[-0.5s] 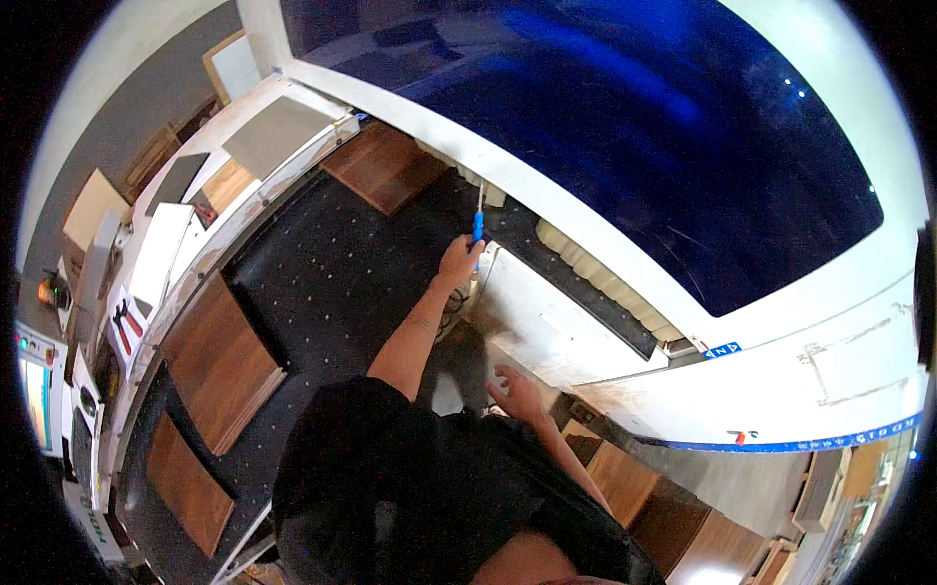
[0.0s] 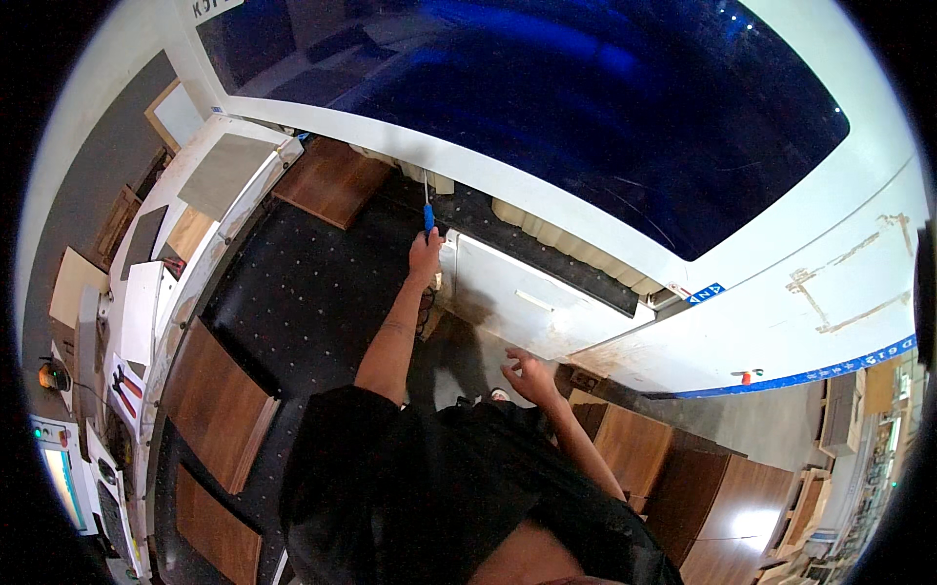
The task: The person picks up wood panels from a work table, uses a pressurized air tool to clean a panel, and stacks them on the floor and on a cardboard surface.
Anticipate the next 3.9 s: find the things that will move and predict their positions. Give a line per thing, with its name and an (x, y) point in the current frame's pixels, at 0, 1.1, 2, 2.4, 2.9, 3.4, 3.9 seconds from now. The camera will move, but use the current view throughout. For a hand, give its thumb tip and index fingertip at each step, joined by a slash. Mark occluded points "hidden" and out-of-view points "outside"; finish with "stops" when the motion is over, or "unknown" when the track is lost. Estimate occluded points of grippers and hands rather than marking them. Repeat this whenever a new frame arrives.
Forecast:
blue air blow gun: (429, 218) (329, 358) (460, 393) (457, 401) (442, 391) (437, 392) (469, 386)
left hand: (437, 226)/(440, 238) (335, 359)/(351, 369) (468, 392)/(449, 403) (467, 399)/(446, 414) (456, 393)/(427, 415) (452, 396)/(421, 409) (469, 398)/(448, 389)
right hand: (503, 367)/(508, 350) (487, 381)/(490, 372) (471, 405)/(474, 397) (475, 406)/(479, 400) (488, 382)/(485, 386) (515, 366)/(529, 379) (507, 358)/(503, 361)

